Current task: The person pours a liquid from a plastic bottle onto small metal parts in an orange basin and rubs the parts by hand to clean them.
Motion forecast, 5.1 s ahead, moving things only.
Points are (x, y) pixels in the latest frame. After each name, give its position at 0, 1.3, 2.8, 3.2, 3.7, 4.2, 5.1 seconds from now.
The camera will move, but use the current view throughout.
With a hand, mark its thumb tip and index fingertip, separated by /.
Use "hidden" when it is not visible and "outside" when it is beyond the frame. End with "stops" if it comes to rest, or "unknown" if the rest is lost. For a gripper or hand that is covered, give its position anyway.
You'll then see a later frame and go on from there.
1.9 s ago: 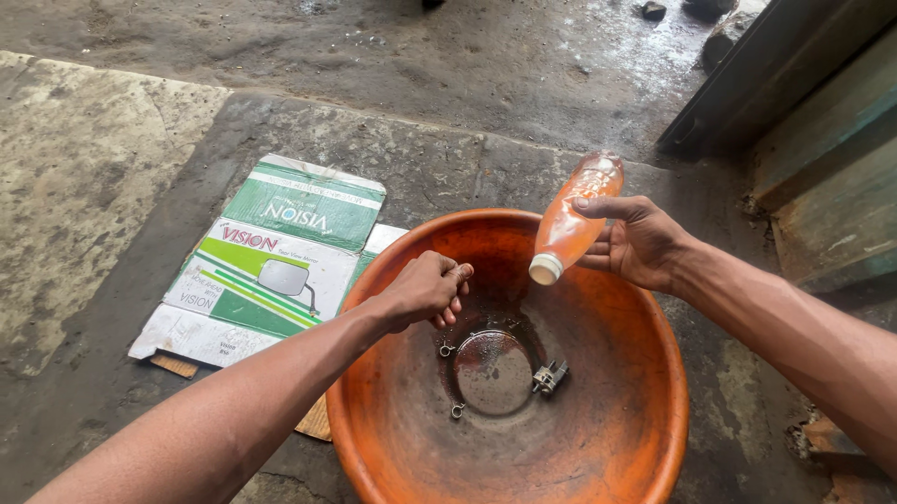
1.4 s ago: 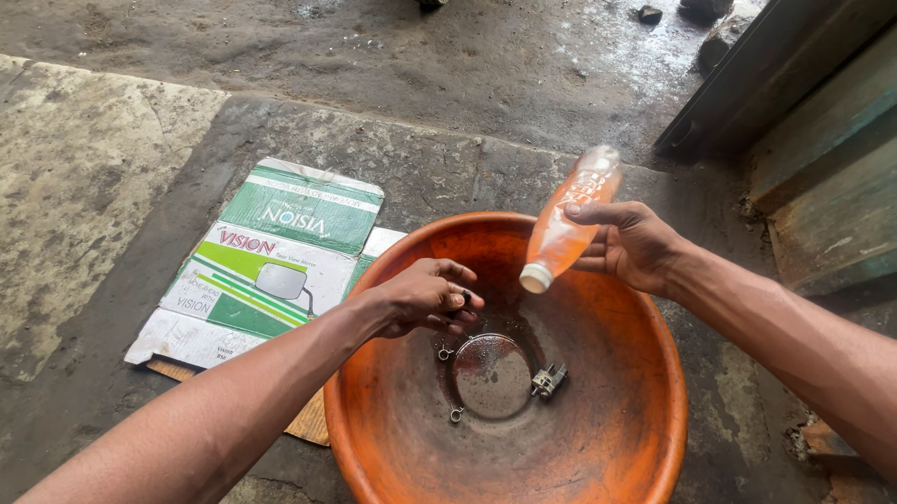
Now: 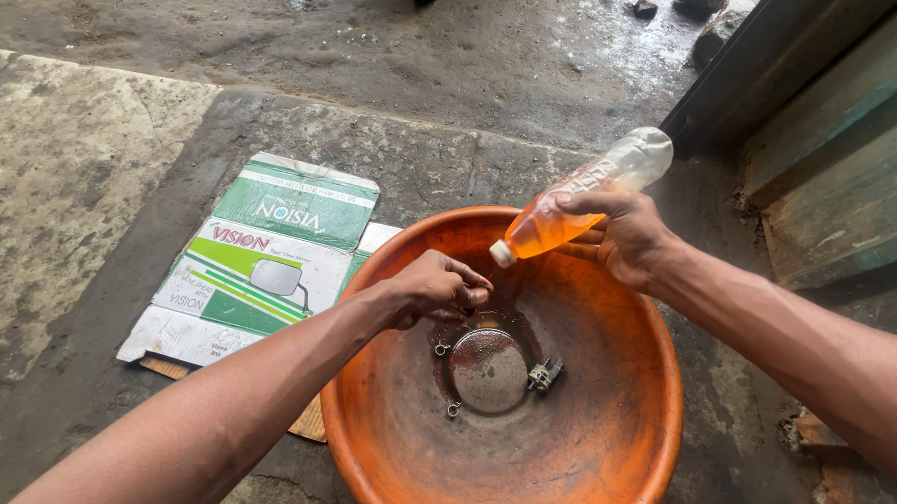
plastic bottle of orange liquid: (586, 196) (581, 207) (566, 204) (576, 207) (584, 207) stops
small metal rocker arm: (468, 294) (464, 285) hidden (292, 274) stops
small metal rocker arm: (453, 409) (453, 409) (453, 409) (453, 409) hidden hidden (477, 326)
left hand: (481, 297)/(485, 295) (464, 303)/(462, 285) (350, 236)/(337, 245) (441, 328)/(435, 318) (434, 397)/(438, 390) (443, 390)/(449, 382) (487, 325)/(486, 328)
right hand: (563, 202)/(569, 197) (587, 183)/(581, 201) (576, 177)/(563, 201) (588, 176)/(563, 202) (597, 175)/(570, 205) (596, 179)/(570, 205) (585, 203)/(583, 203)

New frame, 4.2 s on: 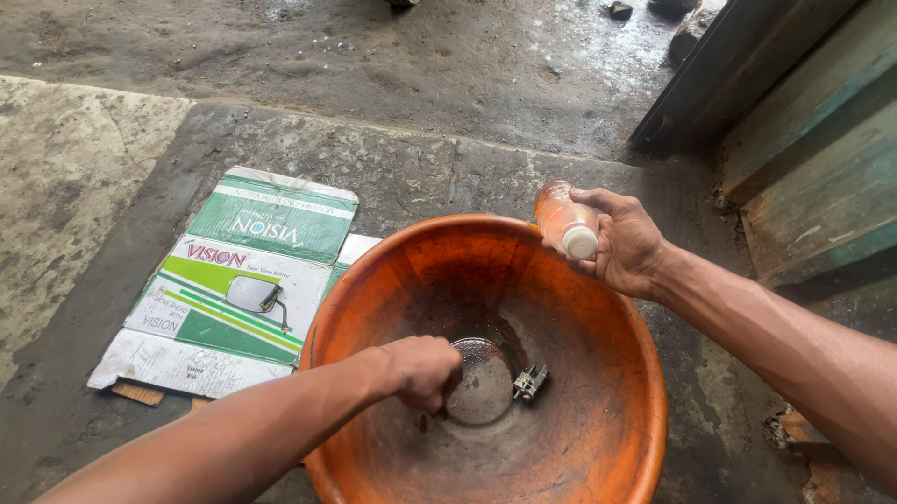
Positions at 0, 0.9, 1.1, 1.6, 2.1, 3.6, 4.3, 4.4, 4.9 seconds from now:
plastic bottle of orange liquid: (565, 220) (565, 219) (567, 203) (553, 206) (554, 201) (550, 192) (554, 187) stops
small metal rocker arm: hidden (462, 342) (464, 338) (467, 333) (460, 332) (456, 329) (457, 334) (457, 332) (460, 324)
left hand: (431, 408)/(436, 399) (473, 340)/(471, 343) (472, 322)/(470, 331) (474, 315)/(477, 329) (464, 304)/(468, 332) (472, 316)/(458, 318) (469, 303)/(467, 323) (468, 298)/(468, 327) (465, 313)/(457, 333)
right hand: (576, 189)/(551, 216) (565, 214)/(564, 213) (546, 231)/(545, 205) (529, 240)/(526, 204) (528, 237)/(528, 206) (526, 229)/(525, 196) (527, 222)/(526, 192) stops

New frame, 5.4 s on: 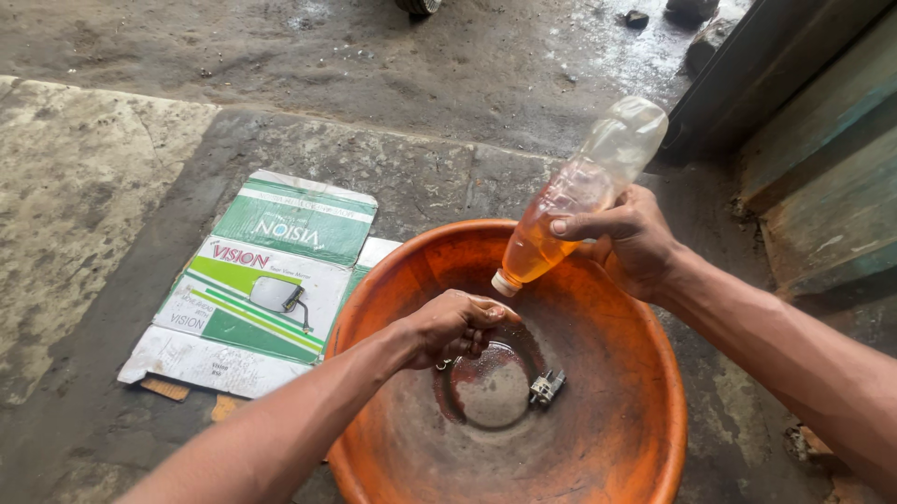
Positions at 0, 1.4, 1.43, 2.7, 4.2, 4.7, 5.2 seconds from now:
plastic bottle of orange liquid: (583, 193) (588, 226) (588, 226) (592, 217) (591, 212) (596, 209) (600, 207)
left hand: (500, 312)/(511, 327) (488, 301)/(491, 334) (487, 303)/(492, 334) (500, 313)/(493, 339) (492, 316)/(471, 330) (490, 312)/(502, 328) (498, 299)/(511, 321)
right hand: (558, 228)/(555, 196) (564, 254)/(566, 219) (564, 254)/(566, 218) (561, 260)/(564, 215) (562, 250)/(565, 209) (568, 250)/(569, 206) (574, 243)/(576, 200)

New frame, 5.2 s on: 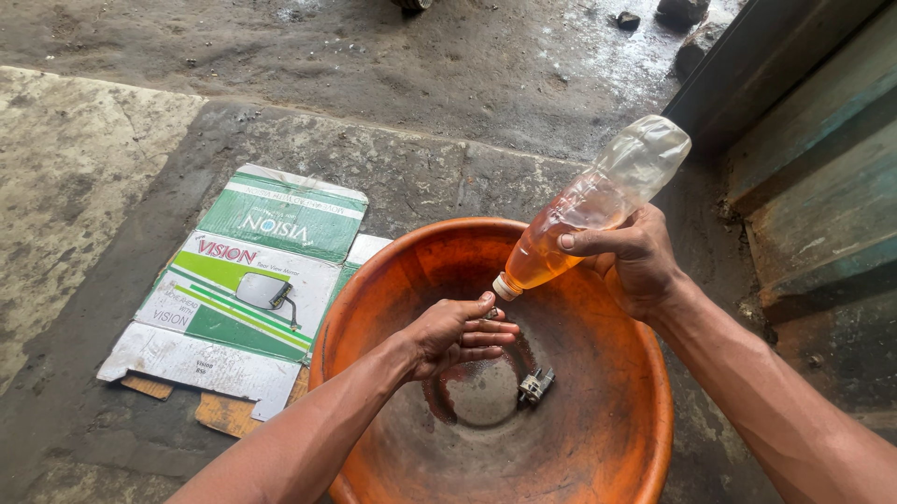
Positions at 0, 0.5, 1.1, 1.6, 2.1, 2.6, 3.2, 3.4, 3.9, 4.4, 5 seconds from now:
small metal rocker arm: (491, 315) (487, 318) (496, 335) (490, 334) (487, 328) (485, 336) (483, 330) (483, 331) (474, 340) (479, 322) (485, 301)
left hand: (490, 295)/(503, 317) (476, 314)/(500, 325) (485, 335)/(502, 331) (486, 336)/(498, 329) (480, 330)/(496, 327) (479, 332)/(493, 333) (488, 334)/(490, 325) (485, 335)/(489, 329) (485, 313)/(487, 330) (491, 315)/(491, 321) (486, 311)/(489, 295)
right hand: (568, 241)/(570, 197) (563, 251)/(564, 202) (555, 259)/(558, 203) (550, 254)/(554, 216) (554, 255)/(561, 217) (554, 257)/(558, 211) (554, 256)/(559, 218) (556, 257)/(559, 212) (553, 253)/(558, 216) (558, 243)/(562, 204) (605, 199)/(582, 198)

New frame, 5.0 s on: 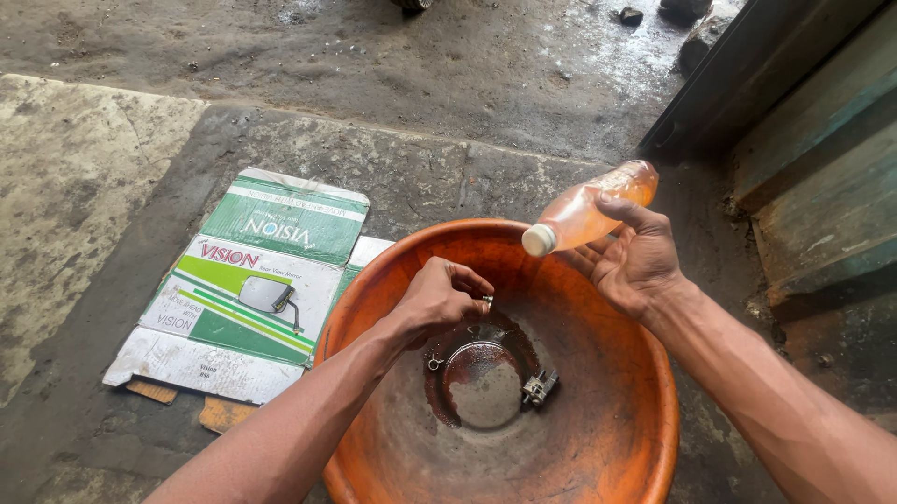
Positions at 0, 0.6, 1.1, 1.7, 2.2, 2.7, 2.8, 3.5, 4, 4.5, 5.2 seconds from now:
small metal rocker arm: (485, 300) (484, 313) (487, 310) (482, 323) (482, 324) (460, 309) (455, 306) (344, 290) (268, 279) stops
small metal rocker arm: (435, 364) (435, 364) (435, 364) (435, 364) (435, 364) (435, 364) (435, 364) (435, 364) hidden hidden (473, 337)
left hand: (485, 310)/(489, 294) (476, 314)/(485, 309) (477, 312)/(488, 301) (478, 319)/(488, 316) (483, 315)/(487, 313) (456, 312)/(478, 286) (447, 312)/(463, 294) (280, 281)/(273, 266) (454, 338)/(456, 320) (449, 360)/(455, 354) (488, 318)/(486, 331)
right hand: (605, 197)/(582, 195) (610, 193)/(583, 198) (610, 193)/(586, 195) (612, 189)/(588, 189) (610, 192)/(586, 196) (611, 195)/(586, 198) (616, 194)/(584, 201) (601, 196)/(578, 203) (603, 194)/(576, 202) (600, 202)/(581, 204) (549, 248)/(560, 203)

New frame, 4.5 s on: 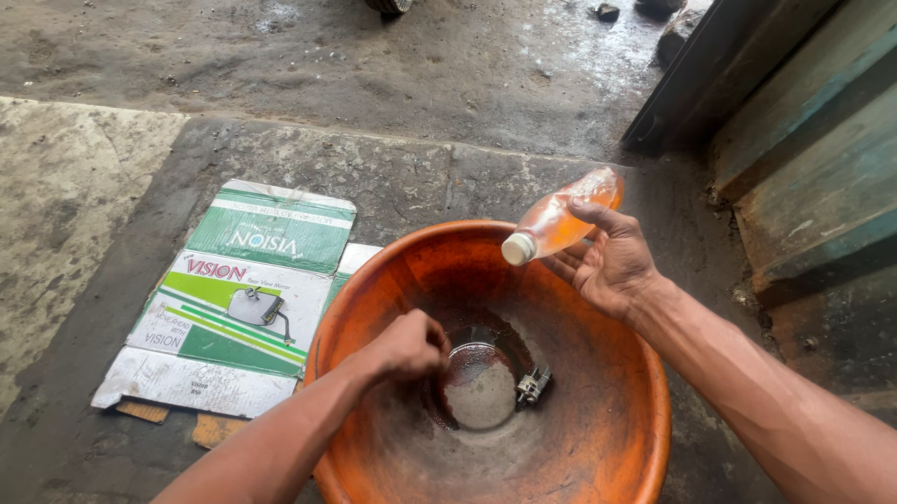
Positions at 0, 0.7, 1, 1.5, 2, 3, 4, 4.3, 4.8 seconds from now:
left hand: (437, 366)/(442, 360) (473, 322)/(471, 336) (475, 318)/(472, 335) (468, 322)/(473, 333) (462, 328)/(479, 325) (469, 314)/(470, 319) (466, 308)/(470, 325) (453, 288)/(461, 324) (471, 308)/(458, 333)
right hand: (574, 203)/(558, 206) (526, 251)/(536, 206) (523, 256)/(538, 194) (532, 256)/(541, 193) (532, 255)/(540, 196) (530, 255)/(538, 193) (534, 247)/(542, 188) stops

